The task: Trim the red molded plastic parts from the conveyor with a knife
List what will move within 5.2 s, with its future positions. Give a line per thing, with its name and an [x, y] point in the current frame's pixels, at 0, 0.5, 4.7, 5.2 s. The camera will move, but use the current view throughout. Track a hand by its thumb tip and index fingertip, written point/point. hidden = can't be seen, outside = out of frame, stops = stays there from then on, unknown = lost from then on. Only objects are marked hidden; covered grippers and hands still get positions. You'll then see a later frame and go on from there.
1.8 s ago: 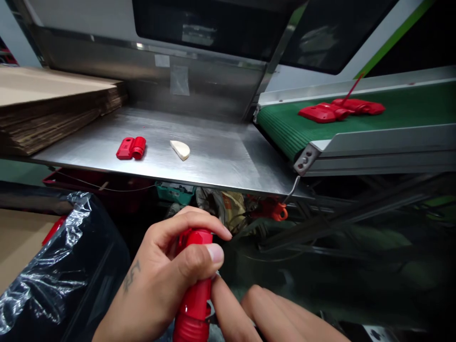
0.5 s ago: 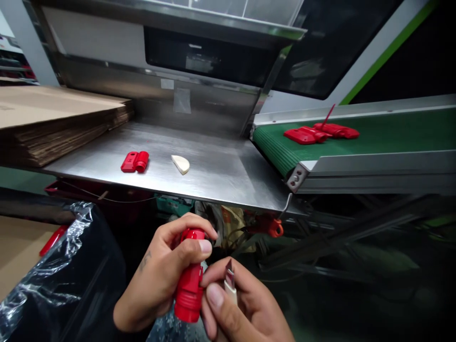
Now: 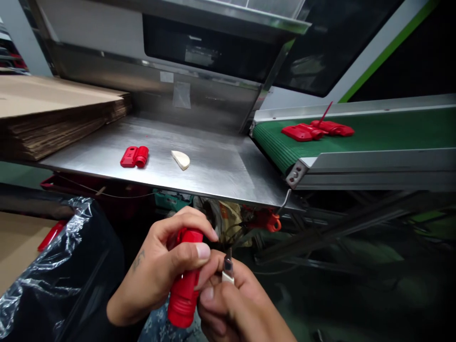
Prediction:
red molded plastic part: [185, 278] [179, 249] [183, 160] [183, 160]
red molded plastic part: [135, 157] [135, 157] [161, 271] [148, 247]
slim metal trimming knife: [228, 271] [216, 153] [218, 158] [218, 158]
cream half-round pad: [181, 160] [181, 160] [166, 210] [168, 224]
left hand: [210, 242]/[216, 239] [182, 235]/[175, 206] [149, 234]/[177, 227] unknown
right hand: [206, 282]/[204, 283] [212, 155]/[216, 148] [176, 235]/[168, 212] [166, 239]/[165, 214]

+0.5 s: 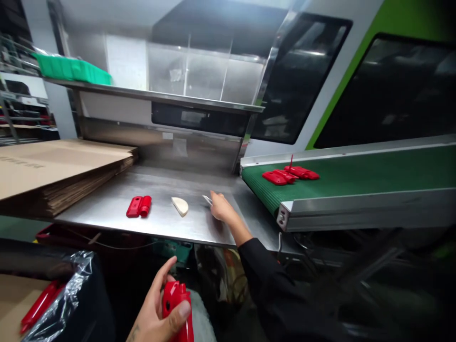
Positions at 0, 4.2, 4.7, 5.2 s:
red molded plastic part: [177, 310] [180, 215] stops
red molded plastic part: [139, 206] [162, 335] [149, 309] [140, 289]
slim metal trimming knife: [209, 200] [207, 214] stops
cream half-round pad: [180, 205] [166, 267] [168, 281] [166, 317]
left hand: [181, 293]/[173, 258] [151, 294]/[176, 284] unknown
right hand: [205, 202]/[209, 195] [175, 293]/[169, 269] [167, 297]/[166, 272] [179, 323]/[177, 302]

